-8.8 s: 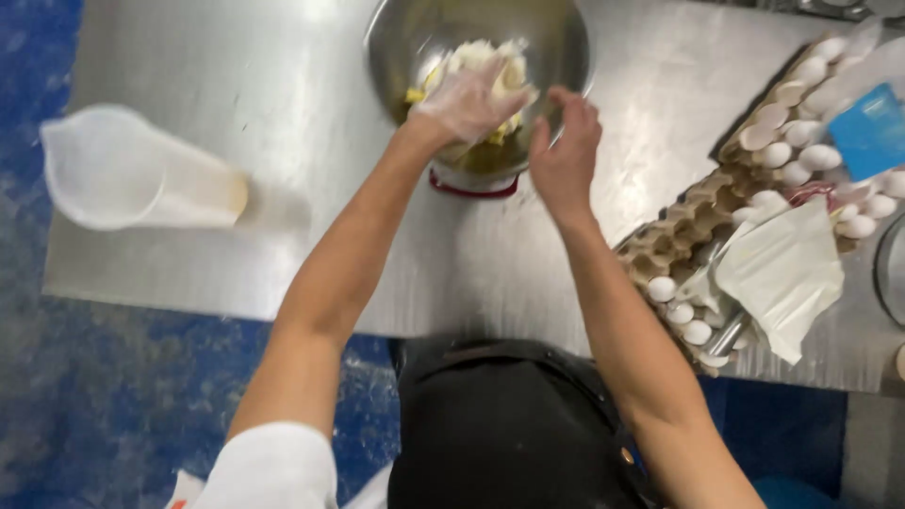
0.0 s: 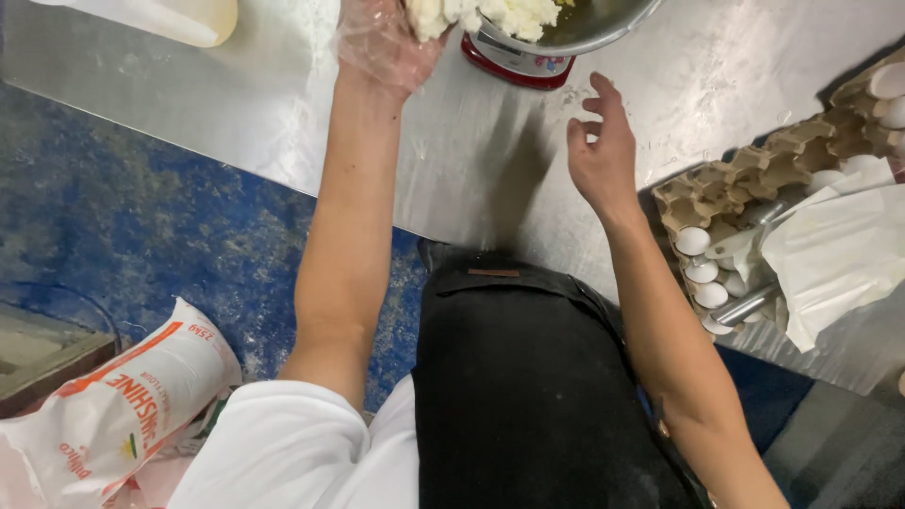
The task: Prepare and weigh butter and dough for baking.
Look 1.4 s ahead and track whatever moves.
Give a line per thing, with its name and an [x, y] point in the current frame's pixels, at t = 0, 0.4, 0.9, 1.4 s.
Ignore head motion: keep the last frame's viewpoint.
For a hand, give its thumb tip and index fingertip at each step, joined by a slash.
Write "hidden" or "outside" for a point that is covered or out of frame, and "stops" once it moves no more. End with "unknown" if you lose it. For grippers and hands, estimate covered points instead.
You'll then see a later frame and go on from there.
white lump of shortening: [444, 14] [403, 12] [433, 6] [435, 16]
left hand: [443, 6]/outside outside outside outside
right hand: [576, 120]/[596, 75] [543, 124]/[554, 63] [539, 119]/[549, 59] [539, 112]/[539, 56]

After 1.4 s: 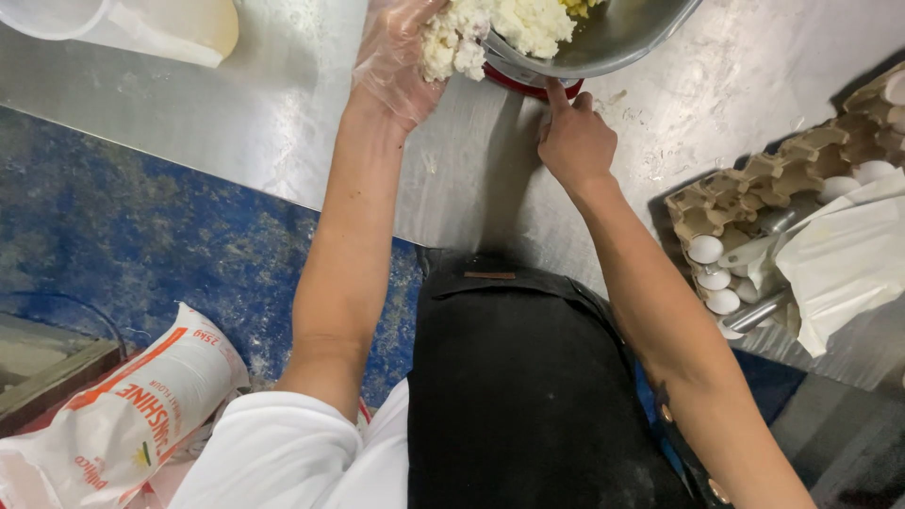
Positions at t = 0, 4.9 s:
white lump of shortening: [455, 42] outside
right hand: [553, 125]/[553, 69] [588, 293]/[601, 274]

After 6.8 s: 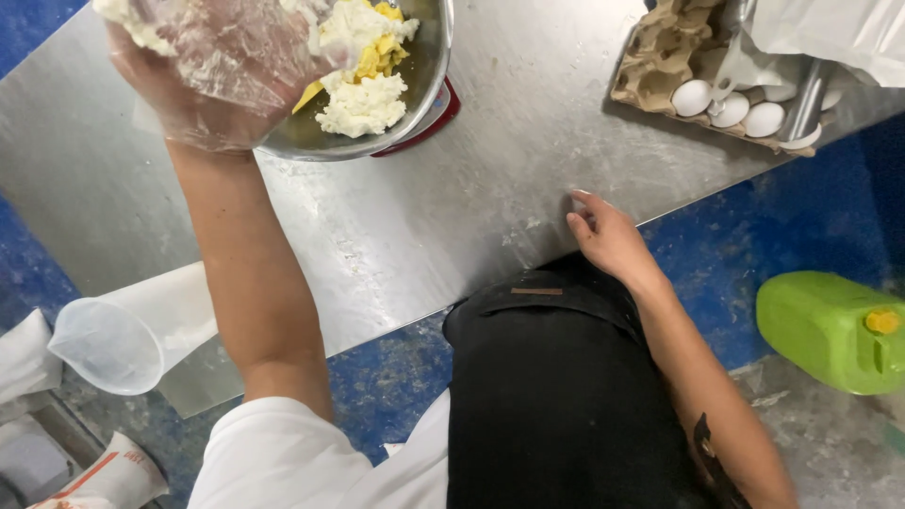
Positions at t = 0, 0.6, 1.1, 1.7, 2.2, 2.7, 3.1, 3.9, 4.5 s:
left hand: [114, 30]/outside [198, 101]/[104, 74] [372, 78]/[337, 30] [261, 24]/outside outside outside outside outside outside
right hand: [570, 218]/[573, 191] [561, 219]/[566, 193] [563, 223]/[567, 196] [579, 220]/[584, 194] [619, 248]/[625, 221] [832, 389]/[846, 361] outside outside outside

